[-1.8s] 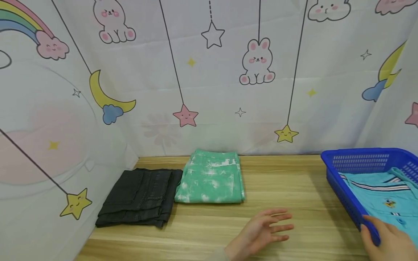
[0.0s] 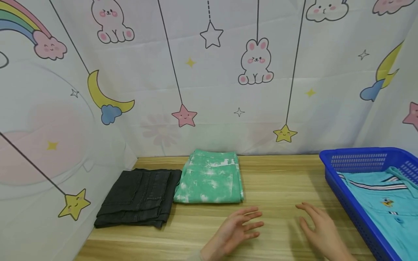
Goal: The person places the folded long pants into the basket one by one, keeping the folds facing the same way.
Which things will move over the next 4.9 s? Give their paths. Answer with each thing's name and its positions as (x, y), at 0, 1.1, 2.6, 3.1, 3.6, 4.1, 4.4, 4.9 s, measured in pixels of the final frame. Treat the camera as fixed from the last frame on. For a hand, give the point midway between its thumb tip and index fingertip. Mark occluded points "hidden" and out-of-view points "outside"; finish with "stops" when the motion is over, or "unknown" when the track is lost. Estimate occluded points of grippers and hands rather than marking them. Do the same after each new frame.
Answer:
left hand: (251, 210) (226, 209) (193, 205) (181, 203) (174, 201) stops
right hand: (293, 210) (273, 204) (259, 199) (255, 195) (252, 193) (250, 191) (249, 189) (243, 188)

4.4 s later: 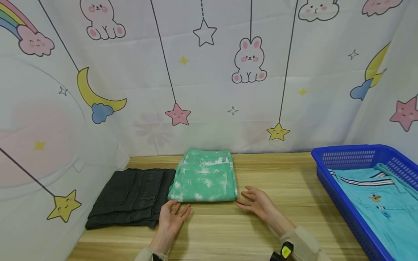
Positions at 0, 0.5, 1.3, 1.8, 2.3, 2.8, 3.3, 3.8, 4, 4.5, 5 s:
folded green and white tie-dye pants: (205, 175) (205, 175) (205, 175) (206, 175) (208, 176) (214, 178) (221, 181) (230, 187) (233, 188) (237, 192) (243, 197)
left hand: (170, 200) (169, 200) (169, 200) (169, 198) (169, 199) (174, 201) (181, 203) (189, 205) (193, 208) (198, 212) (203, 218)
right hand: (243, 187) (237, 186) (234, 192) (235, 193) (239, 194) (246, 196) (255, 200) (265, 208) (269, 210) (276, 213) (284, 215)

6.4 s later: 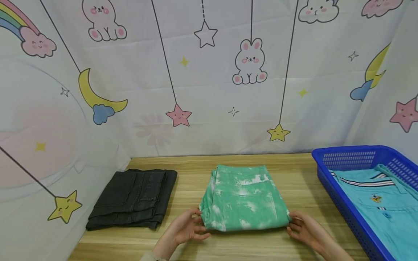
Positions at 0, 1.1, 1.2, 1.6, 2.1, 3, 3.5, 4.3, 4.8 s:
folded green and white tie-dye pants: (244, 197) (245, 199) (245, 200) (246, 201) (246, 200) (247, 202) (247, 204) stops
left hand: (200, 209) (201, 205) (202, 205) (204, 207) (210, 207) (212, 212) stops

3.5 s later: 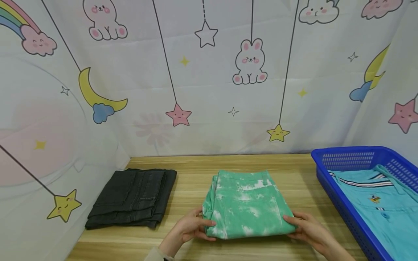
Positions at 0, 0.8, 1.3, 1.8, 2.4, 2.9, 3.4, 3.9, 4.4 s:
folded green and white tie-dye pants: (247, 204) (247, 204) (249, 205) (251, 205) (255, 203) (258, 201) (262, 200) (266, 201) (275, 200)
left hand: (213, 213) (211, 212) (212, 213) (214, 213) (216, 211) (218, 210) (221, 208) (225, 209) (231, 209)
right hand: (278, 214) (276, 215) (278, 216) (282, 216) (287, 215) (291, 213) (296, 213) (303, 212) (315, 213)

